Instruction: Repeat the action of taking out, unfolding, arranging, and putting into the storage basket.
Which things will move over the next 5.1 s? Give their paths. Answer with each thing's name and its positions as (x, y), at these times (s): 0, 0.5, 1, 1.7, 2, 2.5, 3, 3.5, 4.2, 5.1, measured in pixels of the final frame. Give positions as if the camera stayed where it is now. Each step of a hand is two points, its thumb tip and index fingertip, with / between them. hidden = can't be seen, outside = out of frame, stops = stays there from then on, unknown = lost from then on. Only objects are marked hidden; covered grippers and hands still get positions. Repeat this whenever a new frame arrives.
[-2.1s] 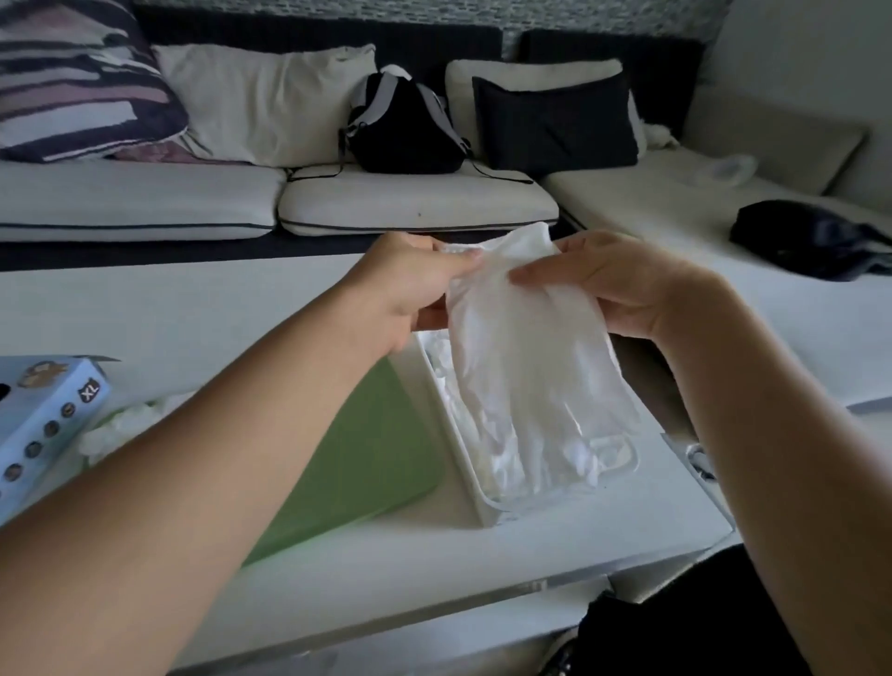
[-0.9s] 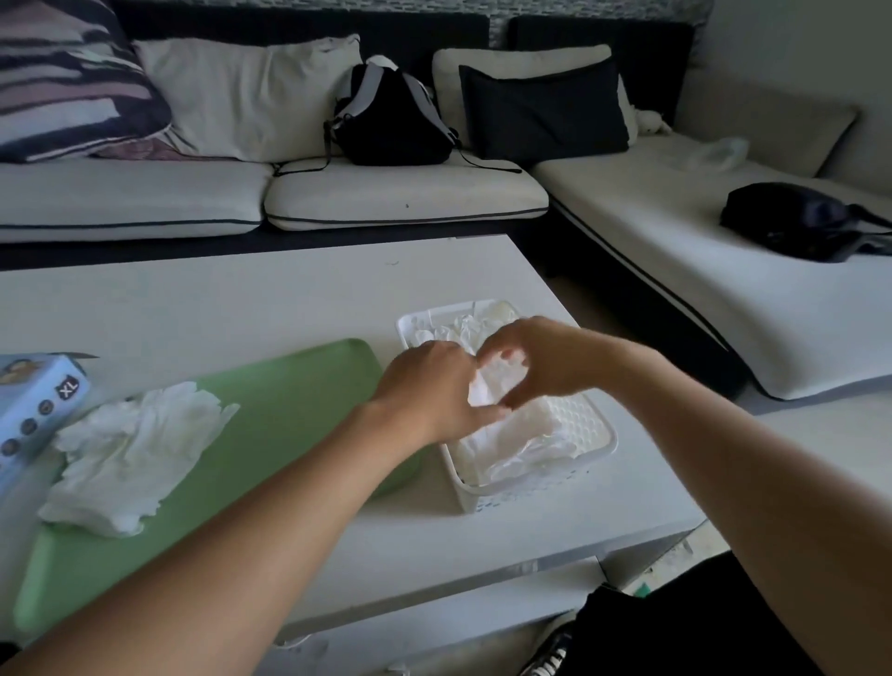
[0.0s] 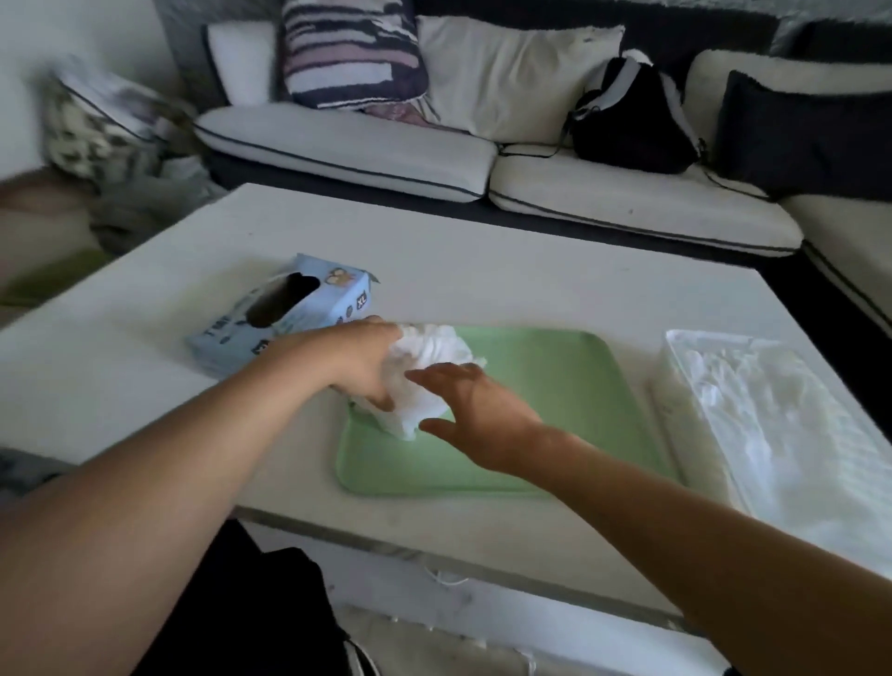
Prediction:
white disposable glove: (415, 379) (432, 385) (488, 339) (593, 355) (586, 344) (548, 403) (548, 432) stops
white disposable glove: hidden hidden hidden hidden hidden hidden (436, 376) (445, 317) (562, 319) (559, 369)
left hand: (397, 408)/(400, 333) (401, 424)/(406, 365) (411, 413)/(407, 346) (584, 327)/(604, 322) (585, 303)/(566, 308) (494, 413)/(529, 400) (409, 396)/(427, 367) (358, 325)/(395, 291) (571, 271)/(572, 281) (531, 381)/(551, 380)
right hand: (422, 420)/(410, 368) (473, 401)/(459, 402) (555, 318)/(536, 321) (615, 311)/(604, 303) (609, 305)/(601, 295) (600, 448)/(591, 436) (452, 427)/(458, 408) (471, 294)/(464, 300) (612, 279)/(615, 267) (584, 401)/(595, 391)

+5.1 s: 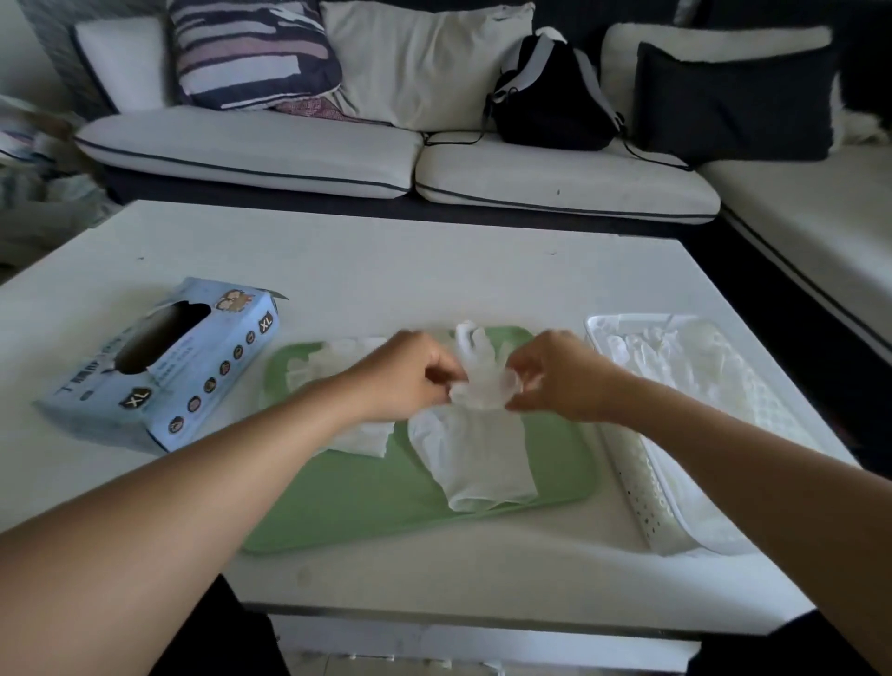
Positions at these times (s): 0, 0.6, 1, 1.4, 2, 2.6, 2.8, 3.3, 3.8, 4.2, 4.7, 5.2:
white disposable glove: (477, 446) (477, 446) (474, 415) (518, 413) (733, 373) (832, 215) (768, 360) (837, 433) (647, 391) stops
white disposable glove: (482, 374) (478, 417) (472, 409) (519, 411) (745, 369) (841, 211) (774, 357) (838, 427) (644, 389) stops
white disposable glove: hidden hidden hidden hidden hidden hidden hidden hidden hidden (348, 381) (335, 331) (467, 361)
left hand: (451, 391)/(472, 388) (441, 478)/(457, 486) (495, 506)/(455, 479) (504, 431)/(488, 428) (677, 325)/(660, 329) (773, 203)/(760, 200) (703, 387)/(686, 376) (746, 469)/(743, 462) (596, 386)/(588, 351) (286, 406)/(307, 397) (289, 417)/(287, 337) (455, 306)/(477, 312)
right hand: (510, 405)/(520, 393) (514, 475)/(504, 461) (509, 488)/(503, 472) (538, 431)/(546, 435) (746, 336)/(678, 328) (815, 213)/(817, 199) (759, 402)/(754, 377) (786, 429)/(779, 434) (656, 403)/(635, 344) (332, 461)/(343, 413) (393, 304)/(374, 311) (498, 271)/(489, 266)

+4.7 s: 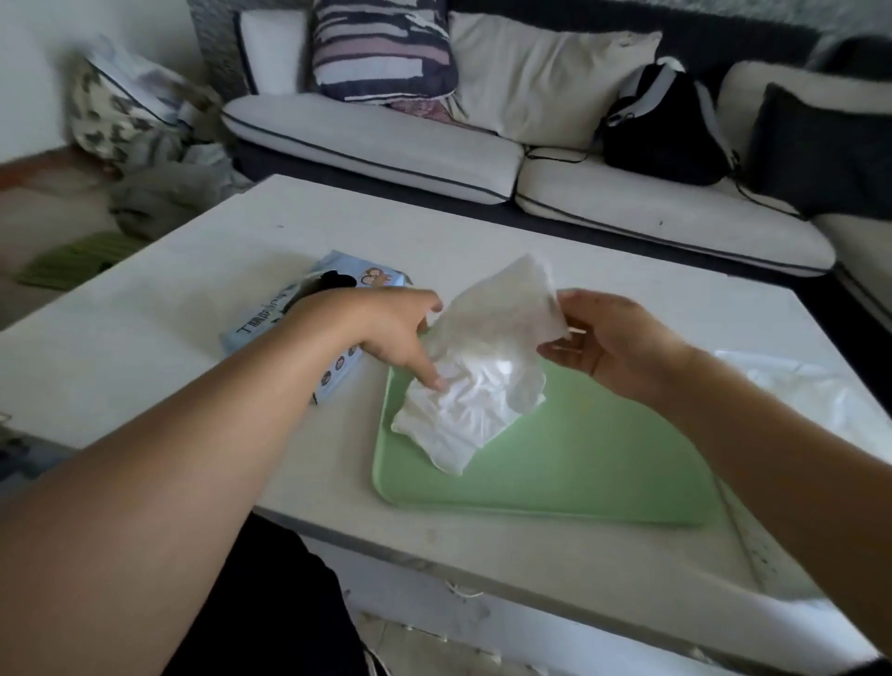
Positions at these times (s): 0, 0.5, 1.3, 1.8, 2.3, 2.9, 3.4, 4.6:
white disposable glove: (495, 321) (636, 369) (635, 323) (619, 428) stops
white disposable glove: hidden hidden hidden (470, 406) (458, 423) (526, 314) (628, 354) (606, 398)
left hand: (446, 389)/(437, 318) (624, 317)/(640, 326) (584, 312)/(602, 330) (493, 366)/(473, 354) (423, 394)/(452, 409) (452, 398)/(446, 355) (633, 307)/(654, 322) (559, 430)/(559, 433)
right hand: (551, 305)/(533, 309) (684, 292)/(668, 285) (638, 323)/(650, 324) (616, 445)/(612, 436) (446, 452)/(457, 431) (565, 301)/(555, 295) (647, 317)/(677, 304) (619, 438)/(598, 425)

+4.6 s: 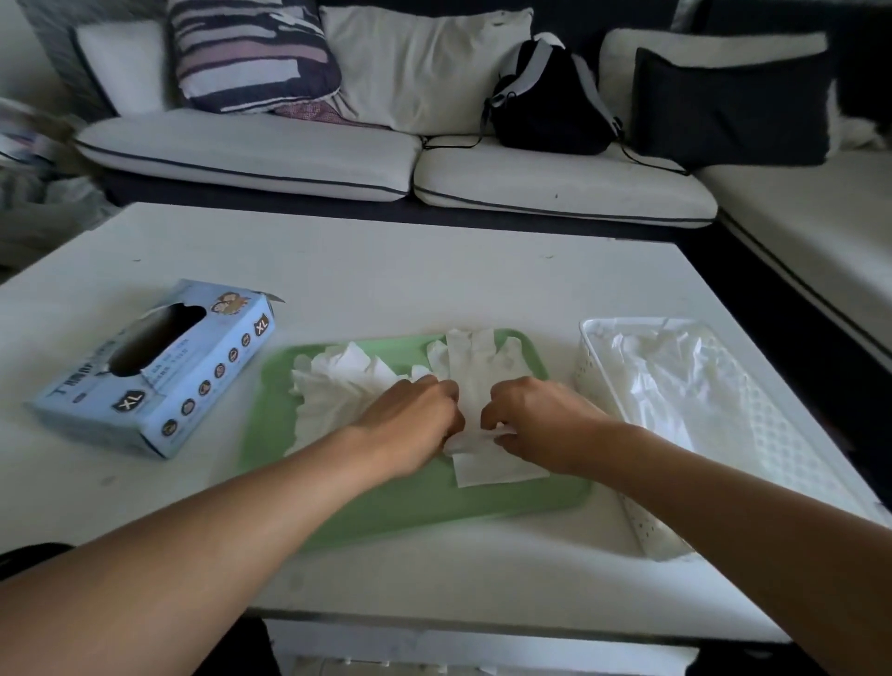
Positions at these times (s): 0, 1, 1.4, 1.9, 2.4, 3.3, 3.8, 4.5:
white disposable glove: (484, 425) (493, 398) (522, 401) (672, 319) (797, 233) (702, 450) (678, 380) (678, 380)
white disposable glove: (477, 390) (489, 393) (512, 398) (654, 313) (778, 229) (694, 443) (675, 377) (675, 377)
white disposable glove: hidden hidden hidden hidden hidden (365, 418) (365, 418) (378, 398)
left hand: (438, 432)/(439, 434) (489, 469)/(483, 440) (519, 309)/(520, 322) (613, 218)/(585, 279) (772, 196)/(695, 247) (679, 475)/(653, 443) (384, 384)/(400, 369) (369, 431)/(364, 372)
right hand: (495, 429)/(475, 419) (514, 444)/(516, 445) (588, 320)/(503, 338) (693, 265)/(648, 254) (844, 233)/(817, 214) (723, 506)/(657, 377) (451, 424)/(442, 392) (400, 387)/(386, 400)

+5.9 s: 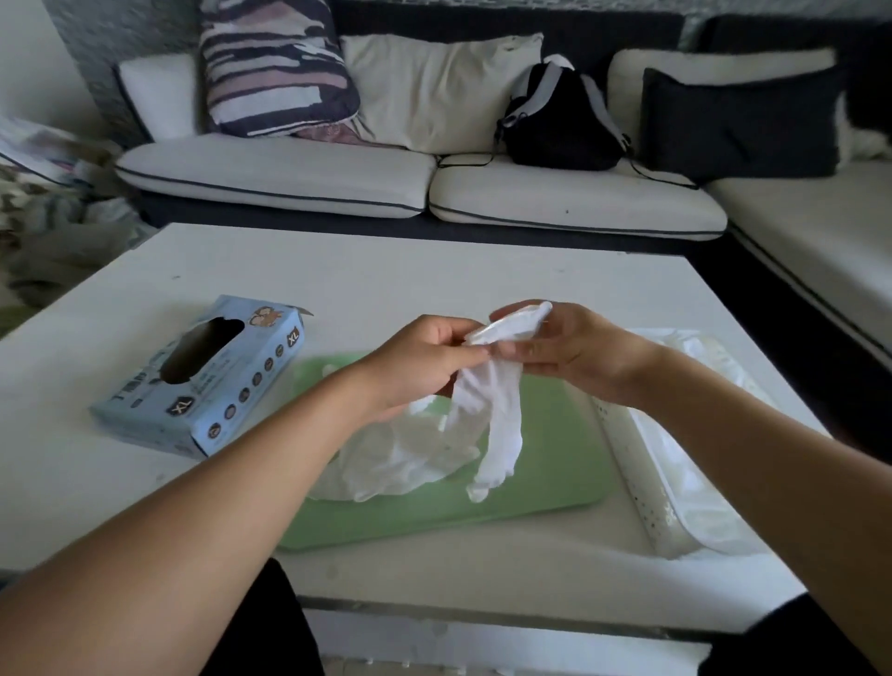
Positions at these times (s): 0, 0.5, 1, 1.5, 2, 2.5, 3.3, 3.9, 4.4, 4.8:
white disposable glove: (492, 397) (527, 311) (519, 419) (510, 448) (513, 449) (531, 458) stops
white disposable glove: hidden (425, 415) (425, 415) (425, 415) (361, 427) (389, 357) (561, 344) (554, 385) (547, 390) (540, 356)
left hand: (484, 353)/(507, 354) (483, 278)/(519, 269) (485, 463)/(505, 467) (414, 475)/(401, 406) (373, 428)/(365, 392) (390, 307)/(394, 315) (562, 398)/(556, 310) (548, 310)/(544, 309) (521, 317)/(496, 338) (494, 398)/(498, 392)
right hand: (497, 356)/(488, 331) (540, 270)/(543, 264) (554, 493)/(559, 476) (516, 459)/(506, 397) (518, 457)/(486, 388) (440, 396)/(441, 330) (538, 311)/(525, 310) (544, 329)/(547, 341) (546, 336)/(547, 338) (551, 397)/(543, 393)

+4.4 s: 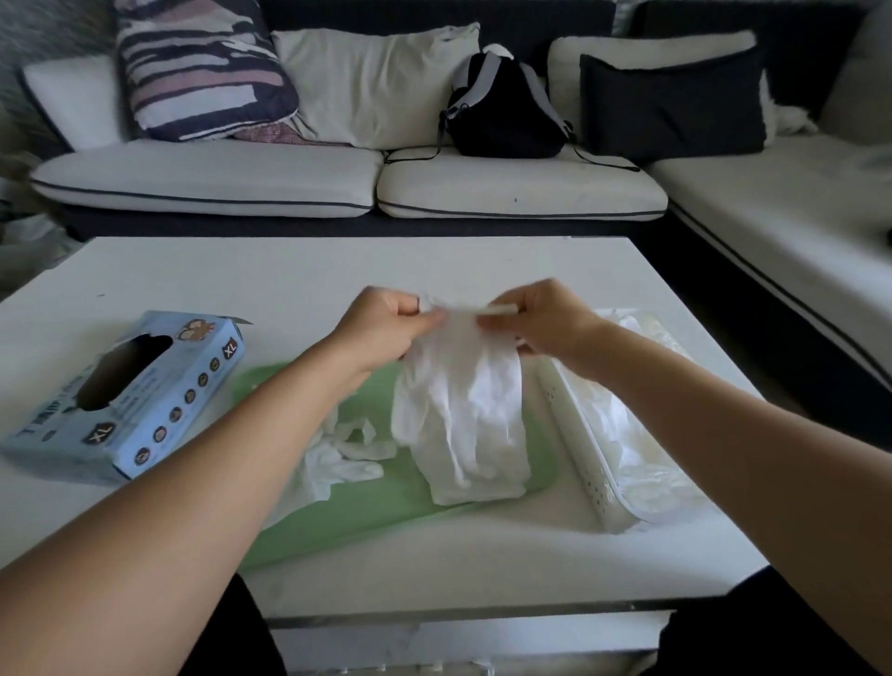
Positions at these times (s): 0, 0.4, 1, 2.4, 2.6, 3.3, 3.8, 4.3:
white disposable glove: (481, 471) (481, 471) (481, 471) (653, 424) (681, 354) (706, 401) (682, 418) (603, 430)
white disposable glove: (460, 383) (454, 349) (462, 423) (724, 432) (729, 352) (726, 399) (690, 417) (599, 427)
white disposable glove: (332, 463) (332, 463) (332, 463) (332, 463) (332, 463) (332, 463) (332, 463) (276, 487)
left hand: (452, 309)/(432, 333) (436, 394)/(440, 387) (437, 478)/(428, 470) (577, 301)/(584, 306) (608, 246)/(618, 258) (648, 456)/(648, 457) (637, 442)/(614, 418) (293, 502)/(265, 466)
right hand: (480, 326)/(482, 329) (491, 387)/(483, 384) (504, 455)/(486, 452) (644, 301)/(603, 300) (660, 251)/(640, 252) (700, 468)/(687, 447) (652, 451)/(615, 364) (342, 511)/(311, 462)

